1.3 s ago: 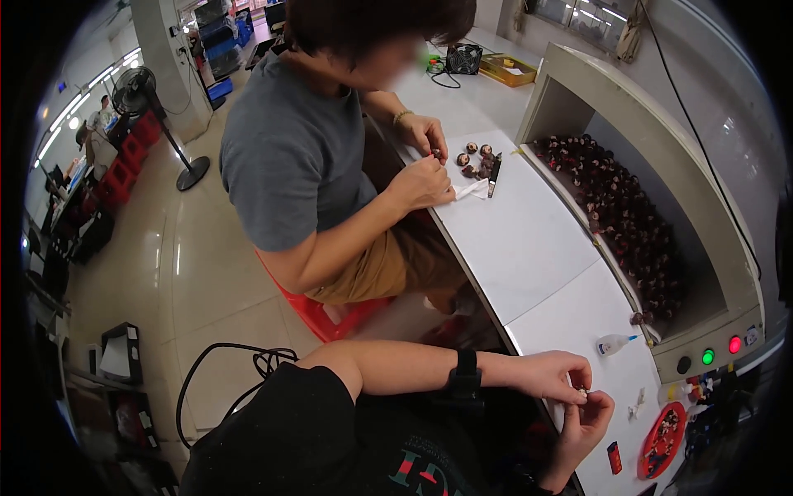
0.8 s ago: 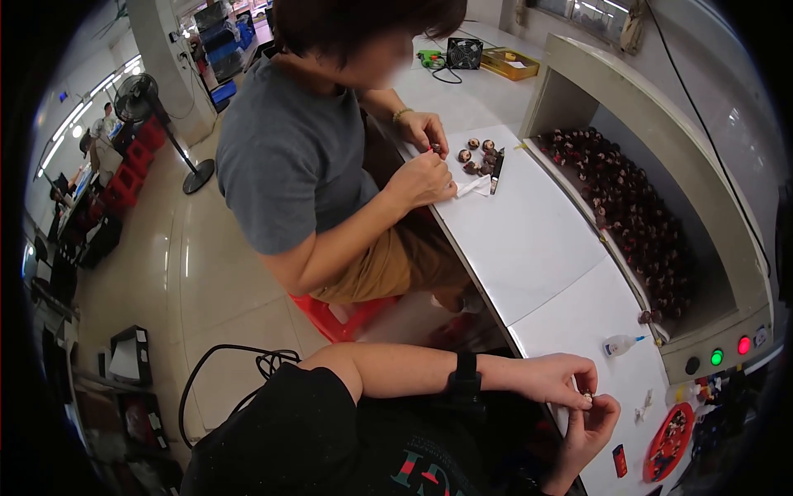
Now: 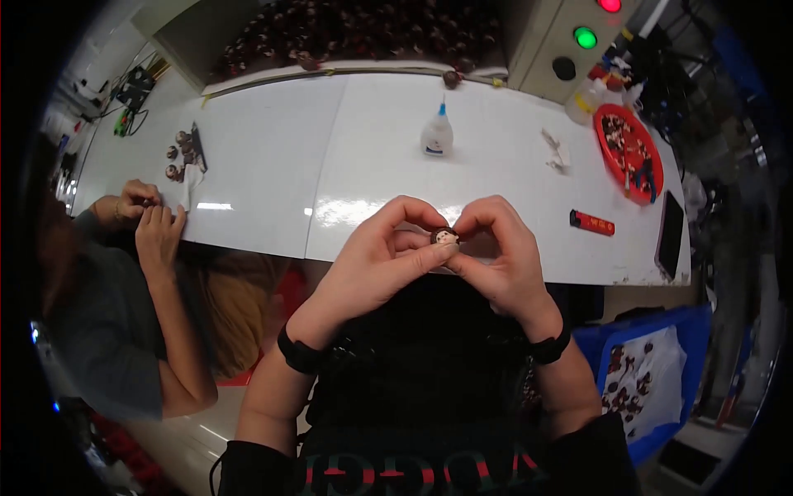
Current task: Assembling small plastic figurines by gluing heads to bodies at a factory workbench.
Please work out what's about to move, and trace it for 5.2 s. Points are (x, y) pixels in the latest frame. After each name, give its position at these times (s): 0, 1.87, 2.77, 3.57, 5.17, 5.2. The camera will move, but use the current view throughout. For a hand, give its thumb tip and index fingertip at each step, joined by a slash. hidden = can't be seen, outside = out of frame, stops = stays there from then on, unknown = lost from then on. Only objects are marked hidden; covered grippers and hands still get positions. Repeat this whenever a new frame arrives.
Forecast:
small figurine head with brown hair: (445, 238) (429, 246) (439, 241) (448, 250) stops
left hand: (448, 254)/(444, 233) (424, 261)/(433, 227) (434, 257)/(443, 219) (442, 261)/(444, 233) stops
right hand: (446, 256)/(463, 229) (440, 263)/(455, 234) (456, 250)/(453, 230) (471, 248)/(467, 234) stops

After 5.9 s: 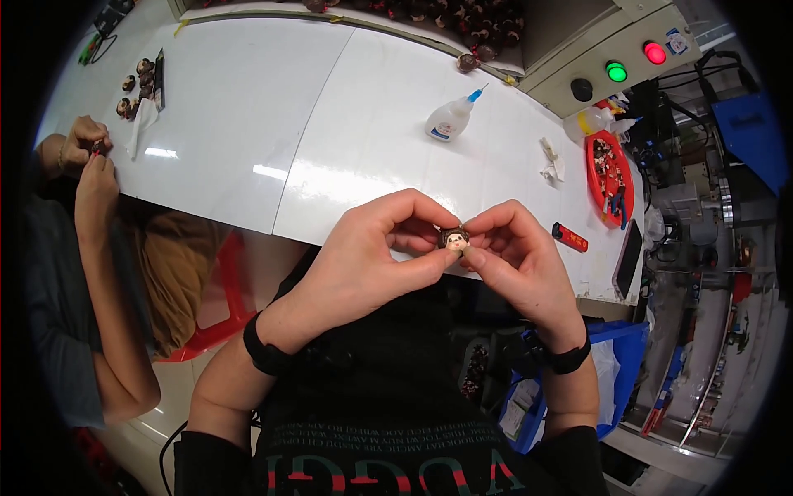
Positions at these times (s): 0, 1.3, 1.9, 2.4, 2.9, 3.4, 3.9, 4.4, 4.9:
right hand: (469, 250)/(468, 228) (473, 252)/(478, 220) (470, 252)/(477, 220) (470, 251)/(473, 221) (473, 249)/(475, 221) (480, 239)/(472, 213) (472, 236)/(465, 227) stops

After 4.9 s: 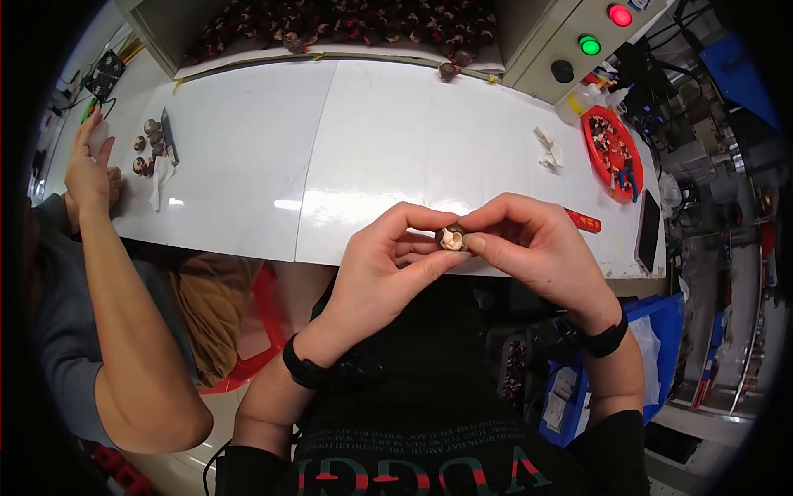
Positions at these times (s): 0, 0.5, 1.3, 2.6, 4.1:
white glue bottle with blue nozzle: hidden hidden hidden (546, 214) (529, 242)
right hand: (474, 239)/(463, 228) (476, 230)/(462, 224) (502, 220)/(487, 213) (520, 235)/(533, 206) (510, 273)/(531, 238)

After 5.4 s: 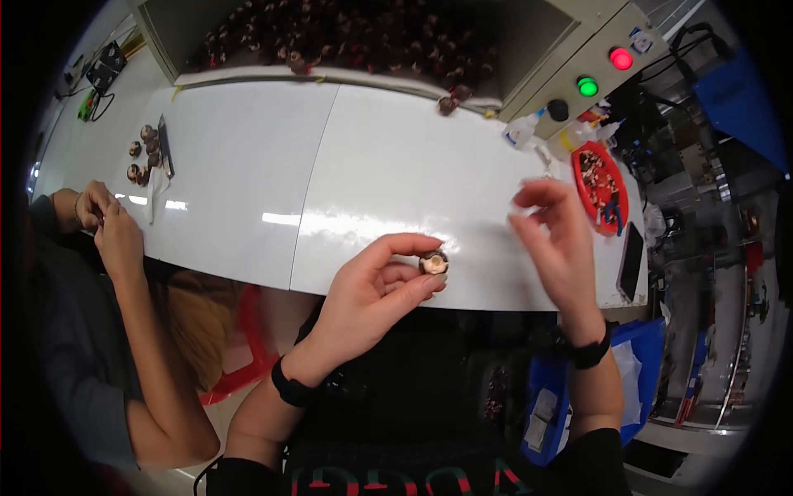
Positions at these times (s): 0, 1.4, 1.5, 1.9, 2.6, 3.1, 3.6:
small figurine head with brown hair: (434, 263) (436, 277) (435, 276) (438, 275) (437, 274) (439, 274) (444, 279)
left hand: (430, 284)/(431, 246) (428, 286)/(427, 260) (428, 286)/(426, 261) (428, 285)/(428, 262) (431, 284)/(426, 260) (432, 283)/(428, 262) (441, 285)/(437, 267)
right hand: (509, 220)/(528, 185) (442, 290)/(451, 265) (441, 290)/(450, 267) (443, 289)/(451, 267) (444, 289)/(454, 274) stops

